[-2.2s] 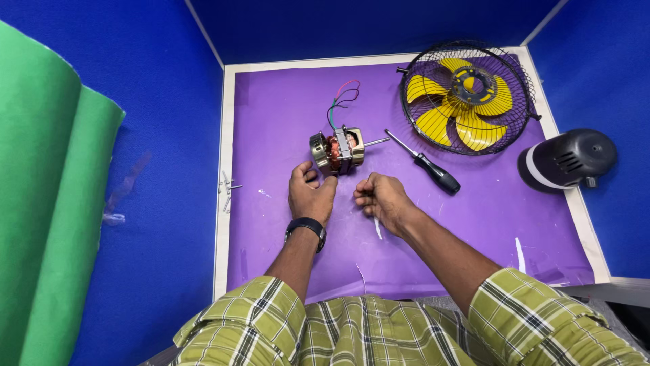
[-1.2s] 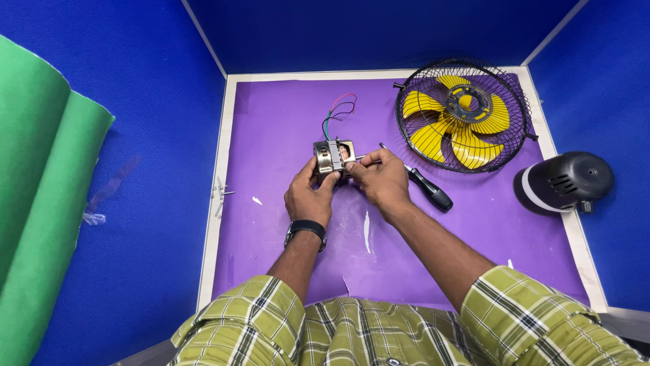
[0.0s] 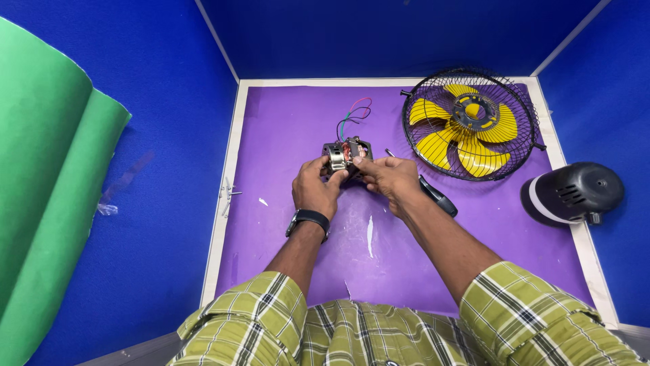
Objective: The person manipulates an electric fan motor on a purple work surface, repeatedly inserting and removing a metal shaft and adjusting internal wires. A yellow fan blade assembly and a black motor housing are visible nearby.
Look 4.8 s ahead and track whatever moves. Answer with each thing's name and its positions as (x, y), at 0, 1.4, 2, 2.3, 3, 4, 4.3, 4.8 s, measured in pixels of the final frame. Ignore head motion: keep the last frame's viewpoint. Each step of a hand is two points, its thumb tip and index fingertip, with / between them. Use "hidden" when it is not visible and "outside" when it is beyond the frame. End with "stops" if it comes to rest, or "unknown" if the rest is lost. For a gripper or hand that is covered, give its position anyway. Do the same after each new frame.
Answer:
metal electric fan motor with wires: (347, 158) (352, 151) (352, 155) (352, 154) (352, 152) (359, 156) (352, 165) (334, 191)
left hand: (344, 174)/(326, 158) (350, 169)/(336, 134) (371, 184)/(334, 136) (362, 182)/(341, 136) (368, 166)/(347, 141) (356, 183)/(337, 168) (364, 177)/(337, 164) (343, 195)/(333, 190)
right hand: (357, 162)/(367, 169) (369, 158)/(365, 172) (363, 162)/(362, 175) (361, 134)/(363, 171) (364, 131)/(367, 167) (375, 138)/(362, 172) (375, 164)/(336, 171) (352, 195)/(313, 201)

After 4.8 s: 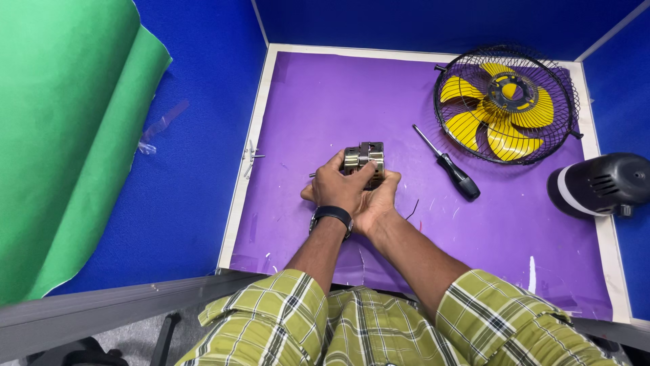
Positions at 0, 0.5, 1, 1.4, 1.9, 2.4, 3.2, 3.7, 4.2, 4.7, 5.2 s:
metal electric fan motor with wires: (363, 162) (356, 158) (363, 150) (366, 144) (379, 148) (381, 154) (377, 155) stops
long thin metal bolt: hidden hidden (378, 142) (378, 137) (388, 140) (388, 145) (387, 152) hidden hidden hidden (380, 151)
left hand: (372, 165)/(362, 160) (364, 156)/(348, 157) (372, 149)/(352, 149) (373, 141)/(352, 144) (389, 148)/(374, 141) (388, 158)/(377, 152) (382, 160)/(373, 156) (382, 157)/(370, 156) (381, 153)/(370, 153) (382, 156)/(369, 153) (383, 157)/(370, 158)
right hand: (380, 168)/(339, 170) (382, 170)/(374, 187) (398, 148)/(392, 139) (393, 143)/(387, 141) (396, 145)/(410, 138) (396, 150)/(406, 151) (396, 156)/(396, 144) (402, 161)/(405, 146) (404, 195)/(403, 189) (399, 155)/(395, 157) (390, 152)/(393, 154)

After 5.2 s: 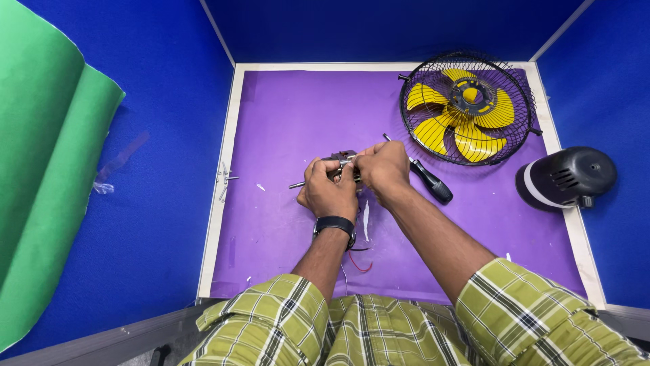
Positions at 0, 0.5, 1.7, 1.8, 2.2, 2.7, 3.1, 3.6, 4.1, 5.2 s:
right hand: (357, 160)/(360, 162) (354, 161)/(357, 161) (363, 161)/(358, 147) (362, 158)/(357, 152) stops

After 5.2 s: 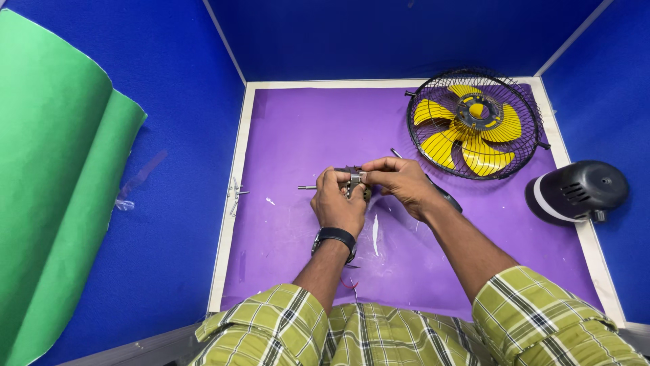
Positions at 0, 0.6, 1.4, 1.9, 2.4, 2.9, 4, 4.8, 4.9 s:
left hand: (362, 189)/(345, 179) (362, 186)/(346, 179) (362, 186)/(345, 177) (361, 186)/(344, 180) (361, 186)/(344, 175) (361, 183)/(345, 172) (360, 176)/(346, 169) stops

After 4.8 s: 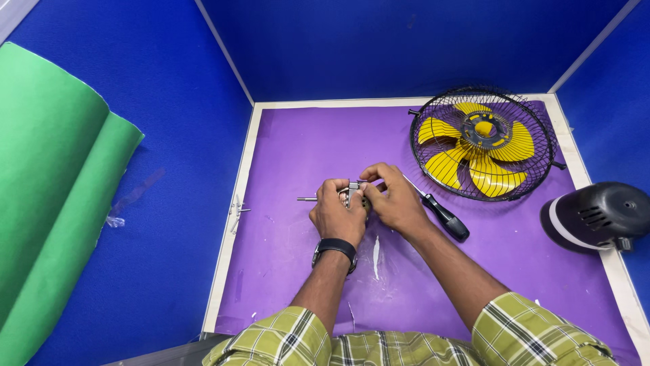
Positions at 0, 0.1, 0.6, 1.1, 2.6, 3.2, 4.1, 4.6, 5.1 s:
metal electric fan motor with wires: (350, 195) (350, 196) (348, 195) (348, 199) (344, 204) stops
left hand: (359, 192)/(345, 185) (359, 193)/(345, 186) (356, 195)/(344, 187) (354, 198)/(341, 192) (349, 203)/(335, 195) stops
right hand: (366, 188)/(366, 178) (367, 188)/(363, 182) (360, 185)/(363, 187) (356, 189)/(347, 176) (355, 193)/(343, 187) (357, 192)/(345, 186) (355, 192)/(348, 179) (354, 191)/(344, 186) (355, 192)/(343, 188)

